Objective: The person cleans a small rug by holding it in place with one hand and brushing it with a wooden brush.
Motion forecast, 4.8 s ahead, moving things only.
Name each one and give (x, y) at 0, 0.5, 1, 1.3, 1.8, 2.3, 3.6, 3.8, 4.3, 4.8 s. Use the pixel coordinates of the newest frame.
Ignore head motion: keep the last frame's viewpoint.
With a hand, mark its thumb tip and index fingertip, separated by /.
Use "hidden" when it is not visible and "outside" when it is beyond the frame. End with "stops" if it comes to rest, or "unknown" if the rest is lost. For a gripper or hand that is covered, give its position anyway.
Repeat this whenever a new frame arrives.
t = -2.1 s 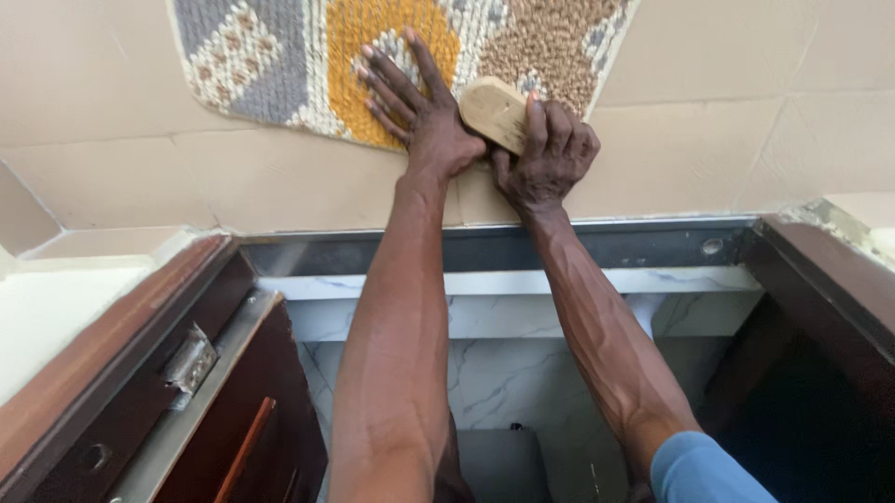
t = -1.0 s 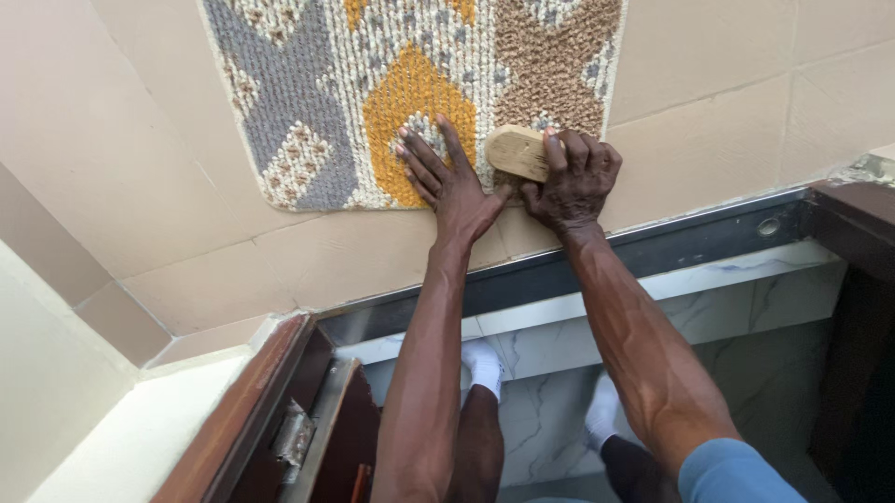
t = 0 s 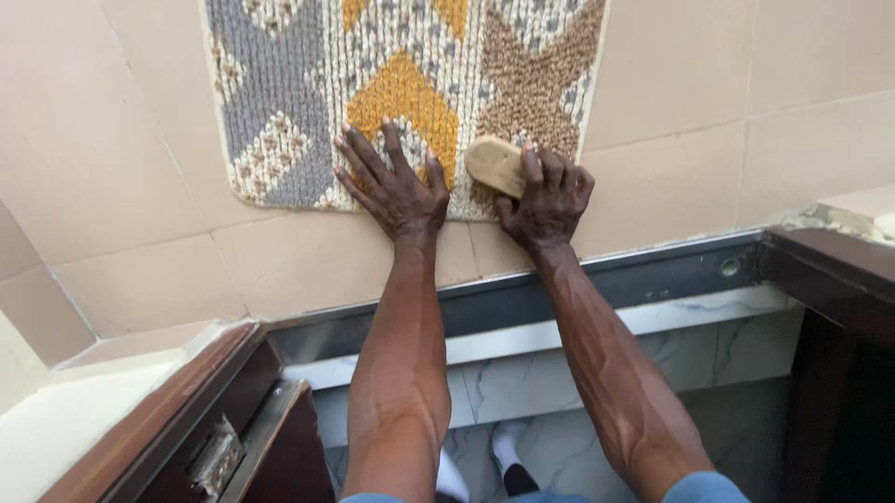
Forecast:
wooden scrub brush: (509, 169) (511, 172) (518, 168) (515, 166) (520, 161) (520, 167) (508, 212) (546, 117) (588, 145) (666, 123)
left hand: (428, 153)/(381, 116) (428, 155)/(380, 118) (430, 154)/(381, 117) (420, 163)/(375, 142) (442, 196)/(378, 206) (443, 199)/(377, 210) (439, 194)/(377, 203) stops
right hand: (507, 193)/(528, 149) (506, 192)/(529, 147) (507, 192)/(530, 146) (506, 193)/(528, 147) (511, 192)/(530, 147) (504, 198)/(532, 155) (499, 236)/(510, 195) (532, 163)/(551, 122) (571, 180)/(592, 145) (689, 138)/(694, 119)

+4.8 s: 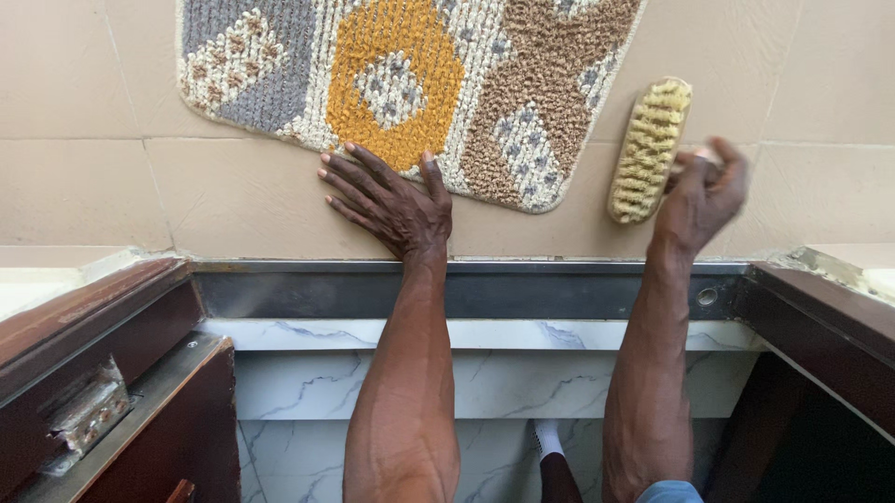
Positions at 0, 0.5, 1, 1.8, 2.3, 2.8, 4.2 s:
patterned woven rug: (403, 63) (403, 63) (403, 63) (403, 63) (408, 18) outside hidden
left hand: (423, 153)/(344, 144) (428, 153)/(351, 146) (426, 151)/(348, 141) (417, 154)/(366, 130) (416, 158)/(354, 117) (299, 60)/(304, 39) unknown
right hand: (695, 155)/(703, 137) (475, 173)/(509, 136) (472, 153)/(506, 126) (443, 167)/(485, 115) (483, 170)/(481, 127) (595, 72)/(557, 55) unknown

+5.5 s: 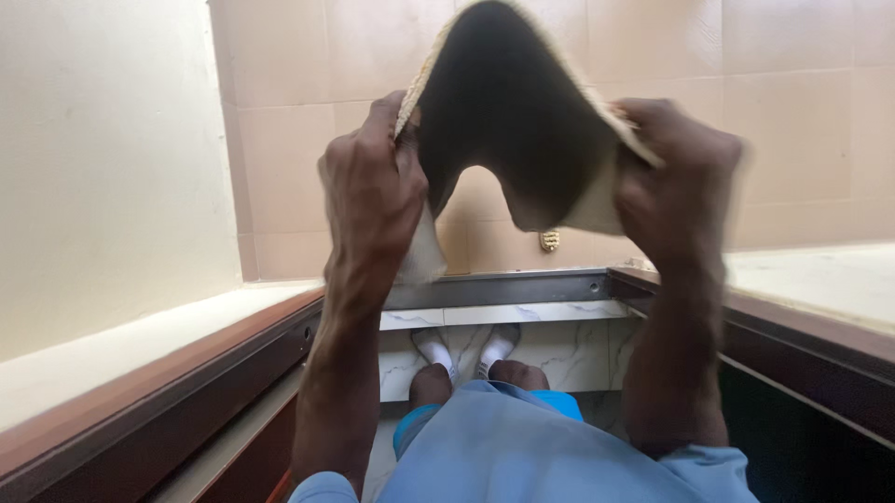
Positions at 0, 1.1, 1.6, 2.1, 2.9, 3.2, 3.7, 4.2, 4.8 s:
patterned woven rug: (503, 119) (547, 117) (527, 151) (588, 124) (498, 185) (514, 202) (469, 222) (434, 224) (496, 182)
left hand: (409, 124)/(407, 108) (546, 82)/(529, 37) (522, 234)/(464, 204) (436, 173)/(441, 145) (422, 206)/(424, 200) (457, 212)/(460, 200) (427, 218)/(437, 204) (403, 243)/(387, 234) (357, 210)/(361, 208)
right hand: (625, 132)/(615, 114) (501, 175)/(528, 112) (552, 111)/(550, 100) (666, 148)/(806, 85) (543, 179)/(558, 173) (513, 229)/(567, 211) (547, 225)/(556, 214) (607, 194)/(594, 190) (676, 185)/(656, 174)

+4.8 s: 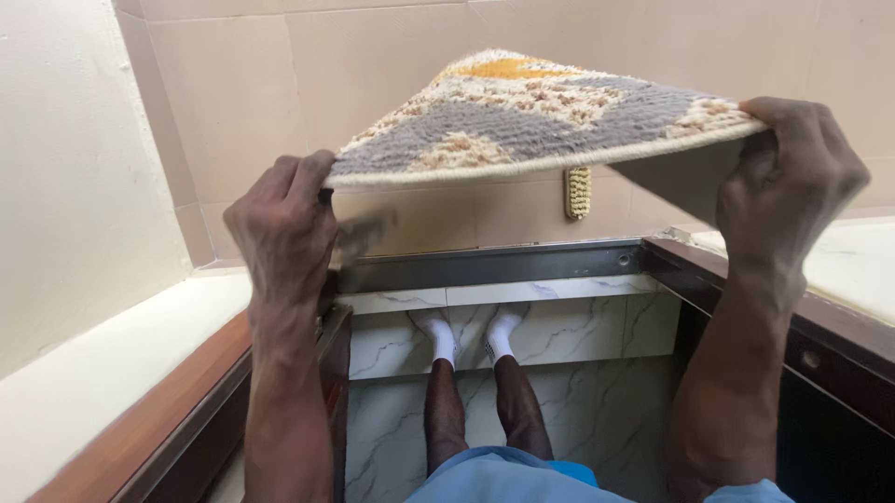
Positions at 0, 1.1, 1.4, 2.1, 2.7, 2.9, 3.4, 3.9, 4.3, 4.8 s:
patterned woven rug: (517, 123) (492, 144) (500, 96) (420, 70) (420, 70) (420, 70) (420, 70) (449, 111) (456, 101) (449, 63)
wooden scrub brush: (578, 193) (578, 193) (578, 193) (578, 193) (578, 193) (578, 193) (560, 168) (545, 141) (524, 96) (496, 38)
left hand: (324, 163)/(329, 161) (345, 180)/(362, 157) (307, 117)/(305, 105) (412, 249)/(417, 235) (497, 256)/(493, 242) (500, 231)/(492, 224) (494, 157)/(478, 154) (495, 193)/(484, 146) (502, 179)/(485, 143) (501, 173)/(487, 139)
right hand: (769, 129)/(745, 113) (660, 149)/(651, 138) (724, 93)/(709, 80) (570, 227)/(558, 213) (535, 228)/(535, 217) (573, 217)/(590, 200) (560, 203)/(599, 188) (553, 200)/(581, 199) (512, 114)/(533, 94) (515, 108)/(527, 80)

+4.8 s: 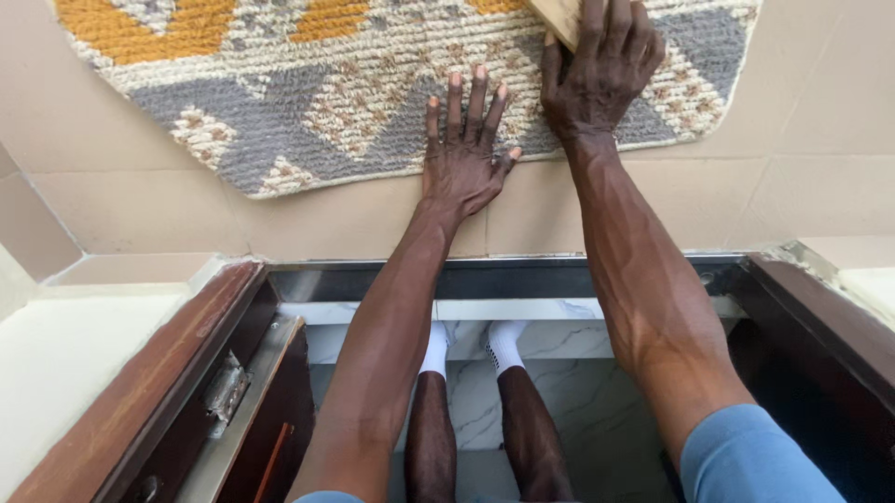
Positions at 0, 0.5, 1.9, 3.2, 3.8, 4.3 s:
patterned woven rug: (399, 56) outside outside outside outside outside
wooden scrub brush: (562, 17) outside outside hidden outside outside
left hand: (519, 155)/(501, 93) (523, 77)/(456, 8) (527, 126)/(438, 8) (524, 124)/(439, 2) (530, 121)/(441, 0) (520, 125)/(446, 5)
right hand: (559, 41)/outside (555, 48)/outside outside unknown

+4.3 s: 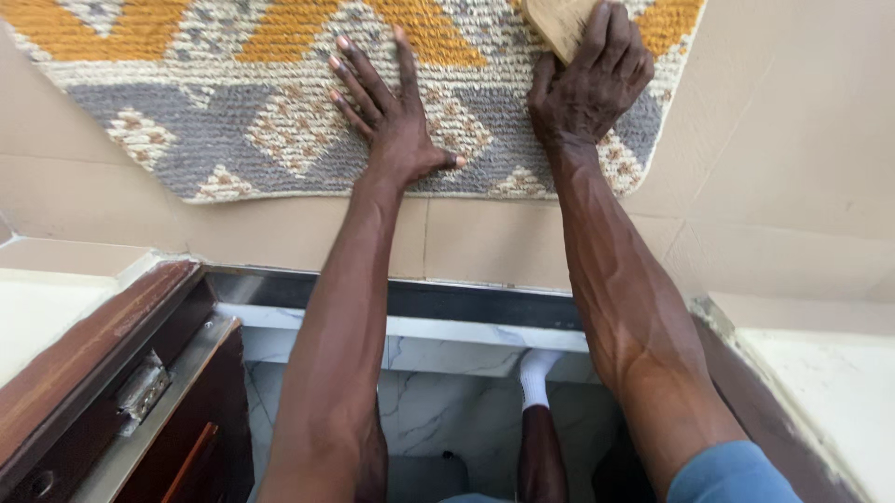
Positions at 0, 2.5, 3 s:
patterned woven rug: (350, 63) (371, 63) (373, 55)
left hand: (463, 163)/(394, 50) (512, 176)/(476, 46) (510, 172)/(477, 42)
right hand: (558, 64)/(607, 8) (571, 9)/outside (564, 42)/(584, 1)

